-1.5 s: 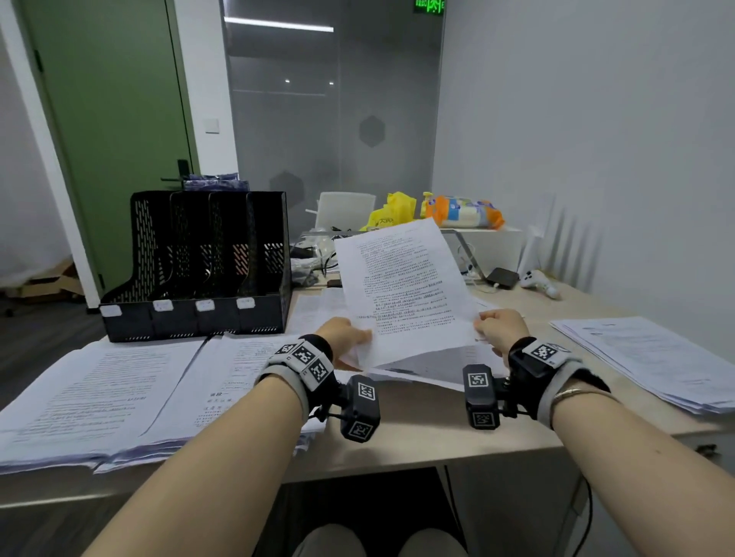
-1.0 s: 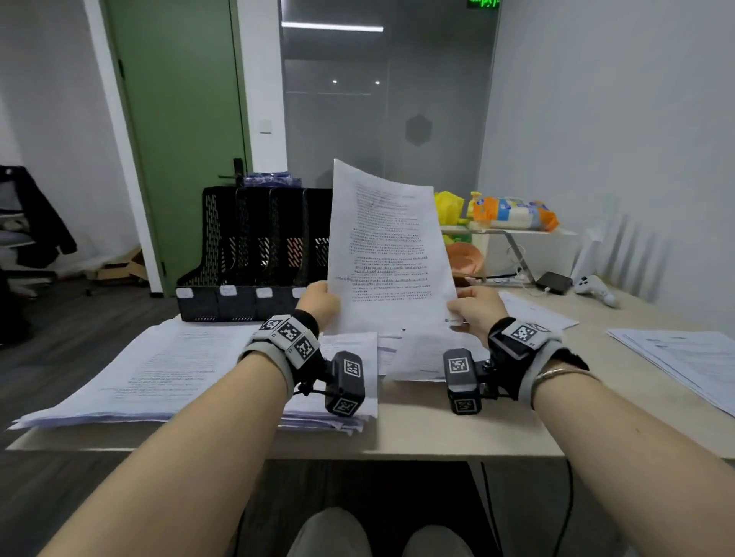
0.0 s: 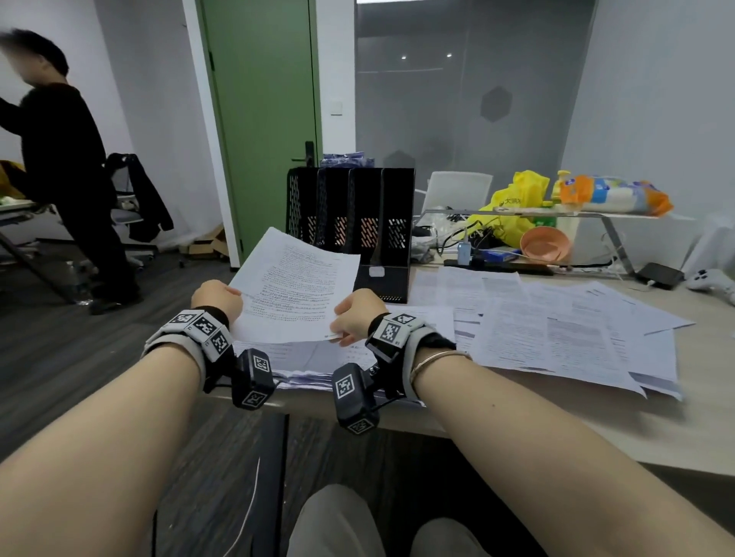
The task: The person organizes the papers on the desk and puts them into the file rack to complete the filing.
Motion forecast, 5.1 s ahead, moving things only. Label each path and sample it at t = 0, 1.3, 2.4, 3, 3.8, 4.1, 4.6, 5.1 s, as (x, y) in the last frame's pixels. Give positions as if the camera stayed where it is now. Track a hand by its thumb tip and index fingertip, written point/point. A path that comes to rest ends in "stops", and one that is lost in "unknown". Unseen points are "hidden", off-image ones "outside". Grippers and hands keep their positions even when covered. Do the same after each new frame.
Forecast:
printed sheet with dense text: (294, 289) (292, 324) stops
two-column sheet with large scribble: (557, 342) (557, 342) (557, 342) (540, 251) (427, 200) (428, 202) (441, 211) (479, 212)
two-column sheet with small ink blot: hidden hidden hidden hidden (489, 290) (489, 290) (571, 237) (549, 211)
left hand: (229, 297)/(237, 298) (360, 246)/(353, 242) (517, 327)/(491, 325) (485, 277)/(479, 275) (401, 242)/(393, 236) (397, 246)/(394, 241) (403, 249)/(404, 249) (458, 245)/(461, 253)
right hand: (336, 332)/(336, 318) (400, 255)/(399, 268) (626, 379)/(653, 379) (648, 284)/(651, 299) (514, 303)/(531, 306) (530, 319)/(535, 316) (637, 276)/(624, 277) (607, 265)/(605, 266)

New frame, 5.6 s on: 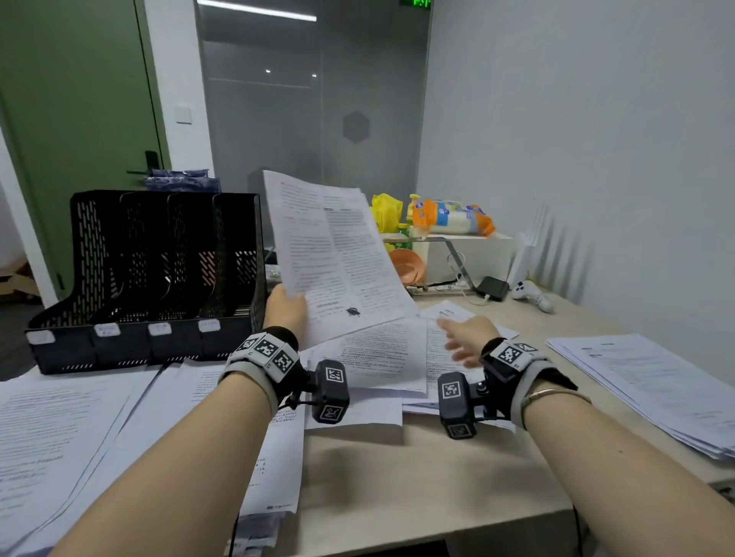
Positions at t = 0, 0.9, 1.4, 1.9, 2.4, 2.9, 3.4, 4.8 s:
two-column sheet with small ink blot: (333, 258) (272, 269) (322, 282) (412, 368) (356, 419) stops
printed sheet with dense text: (373, 358) (417, 320) (462, 259) (445, 262) (426, 279) (322, 275) (174, 295) (28, 452)
left hand: (300, 294)/(304, 288) (252, 312)/(221, 269) (286, 321)/(294, 301) (356, 350)/(358, 337) (348, 297)/(356, 288) (259, 313)/(262, 286) (60, 363)/(101, 326) outside
right hand: (437, 317)/(446, 338) (479, 330)/(472, 326) (520, 309)/(515, 305) (511, 322)/(502, 318) (496, 331)/(492, 323) (396, 321)/(392, 316) (261, 344)/(263, 322) (21, 472)/(71, 464)

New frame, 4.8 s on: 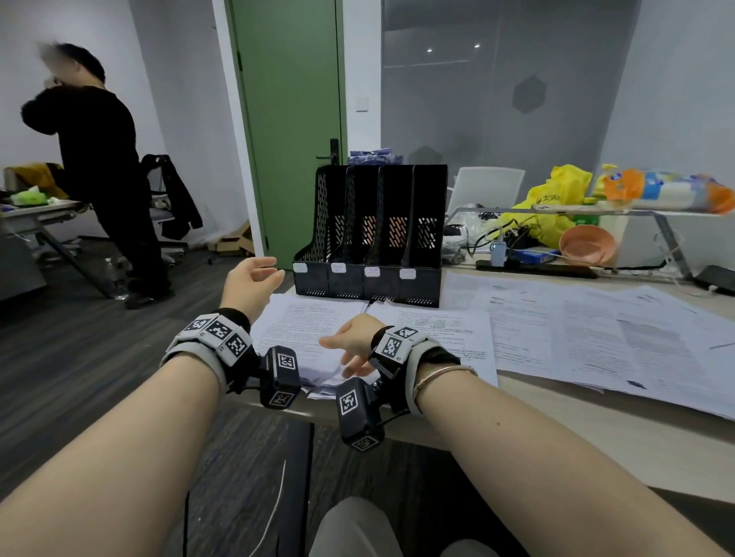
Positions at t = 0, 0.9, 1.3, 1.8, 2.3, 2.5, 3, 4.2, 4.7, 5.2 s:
two-column sheet with small ink blot: (603, 345) (603, 345) (603, 345) (713, 351) (697, 285) (612, 238) (488, 214) (511, 220) (629, 287) (701, 353)
printed worksheet with headings: hidden hidden hidden hidden hidden (652, 333) (652, 333) (713, 242) outside outside
left hand: (279, 270)/(275, 260) (499, 274)/(493, 269) (573, 318)/(551, 312) (599, 358)/(590, 337) (561, 312)/(586, 302) (509, 287)/(531, 269) (434, 276)/(446, 252) (461, 275)/(473, 261) (543, 313)/(572, 314) (621, 340)/(621, 339)
right hand: (318, 340)/(335, 347) (570, 297)/(576, 298) (679, 368)/(705, 363) outside outside (711, 331)/outside (576, 356)/(598, 379) outside outside outside

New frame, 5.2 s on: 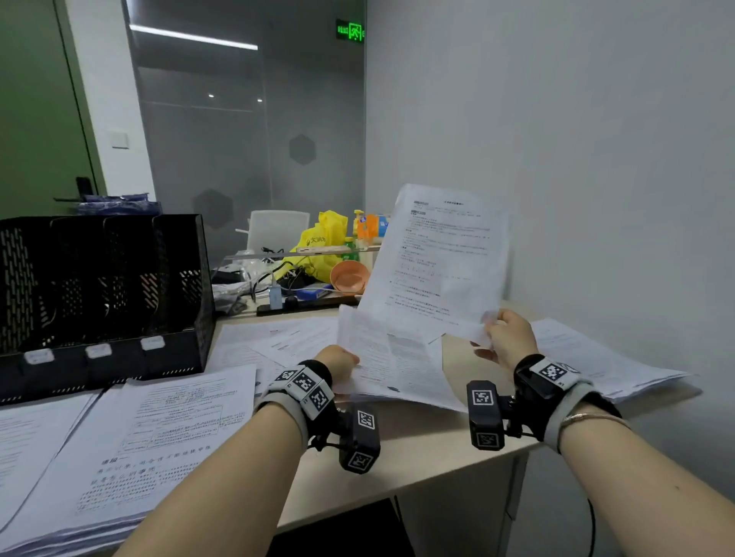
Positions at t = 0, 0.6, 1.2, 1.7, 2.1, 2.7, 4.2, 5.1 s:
two-column sheet with small ink blot: (396, 362) (407, 373) (407, 373) (407, 373) (407, 373) (407, 373) (407, 373) (284, 272)
printed worksheet with headings: (439, 264) (390, 284) (329, 299) (391, 290) (485, 283) (583, 327) (569, 349) (569, 349)
left hand: (353, 364)/(358, 362) (315, 306)/(328, 325) (270, 356)/(287, 335) (357, 337)/(354, 317) (444, 330)/(433, 305) (495, 352)/(489, 353) (360, 373)/(341, 373) (251, 300)/(247, 305)
right hand: (490, 323)/(477, 316) (447, 322)/(439, 327) (397, 340)/(411, 321) (419, 335)/(410, 320) (498, 342)/(477, 325) (604, 366)/(595, 357) (461, 393)/(469, 383) (413, 344)/(421, 345)

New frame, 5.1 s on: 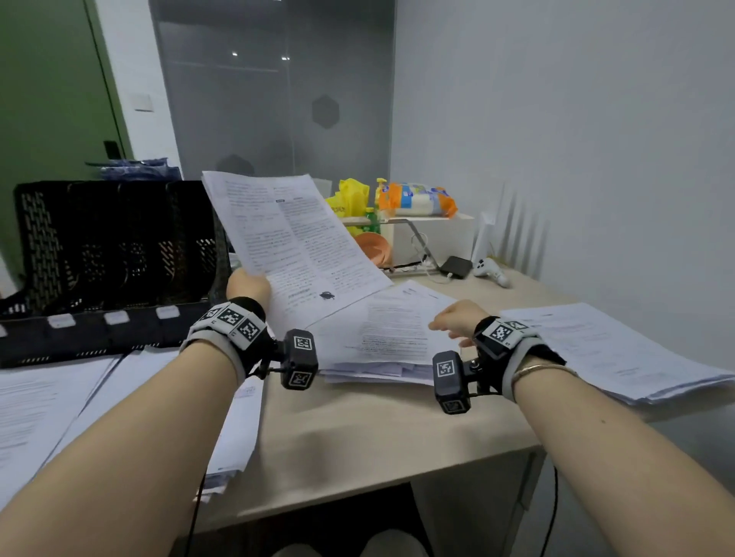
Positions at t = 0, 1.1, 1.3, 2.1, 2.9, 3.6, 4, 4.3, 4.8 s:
two-column sheet with small ink blot: (293, 247) (272, 260) (284, 261) (379, 351) (366, 370) stops
printed sheet with dense text: (390, 327) (410, 335) (426, 319) (446, 228) (278, 231) (74, 309) outside outside (18, 423)
left hand: (262, 273)/(259, 278) (241, 295)/(238, 295) (250, 294)/(247, 295) (327, 349)/(333, 344) (215, 286)/(215, 274) outside/(0, 340) outside outside outside
right hand: (430, 326)/(439, 328) (467, 357)/(471, 359) (500, 323)/(492, 328) (508, 289)/(492, 276) (351, 282)/(339, 271) (159, 331)/(157, 322) (58, 407)/(68, 395) (3, 453)/(11, 442) outside/(40, 430)

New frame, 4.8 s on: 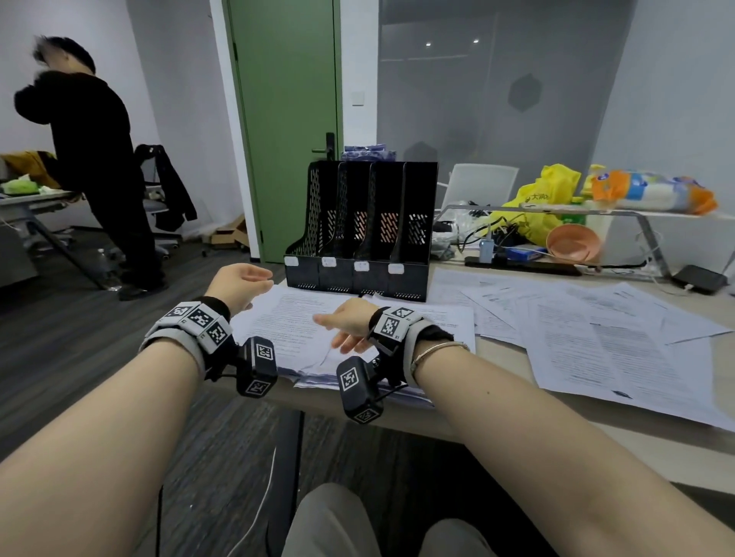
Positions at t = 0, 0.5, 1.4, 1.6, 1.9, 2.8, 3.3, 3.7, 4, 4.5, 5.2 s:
two-column sheet with small ink blot: (609, 350) (609, 350) (609, 350) (609, 350) (611, 329) (487, 226) (499, 234) (551, 229) (645, 240) outside outside
printed sheet with sparse text: hidden hidden hidden hidden hidden (542, 315) (561, 324) (659, 305) outside outside outside
left hand: (271, 280)/(270, 275) (386, 250)/(386, 246) (536, 339)/(510, 345) (552, 353)/(527, 358) (531, 332)/(504, 331) (445, 266)/(439, 268) (456, 272)/(449, 271) (493, 269)/(491, 273) (571, 278)/(562, 279) (687, 306)/(683, 311) (706, 305)/(701, 308)
right hand: (313, 316)/(331, 330) (421, 265)/(424, 281) (664, 385)/(688, 381) (667, 394)/(687, 383) (663, 374)/(684, 379) (598, 326)/(610, 335) (613, 359)/(641, 354) outside/(727, 307) outside outside outside

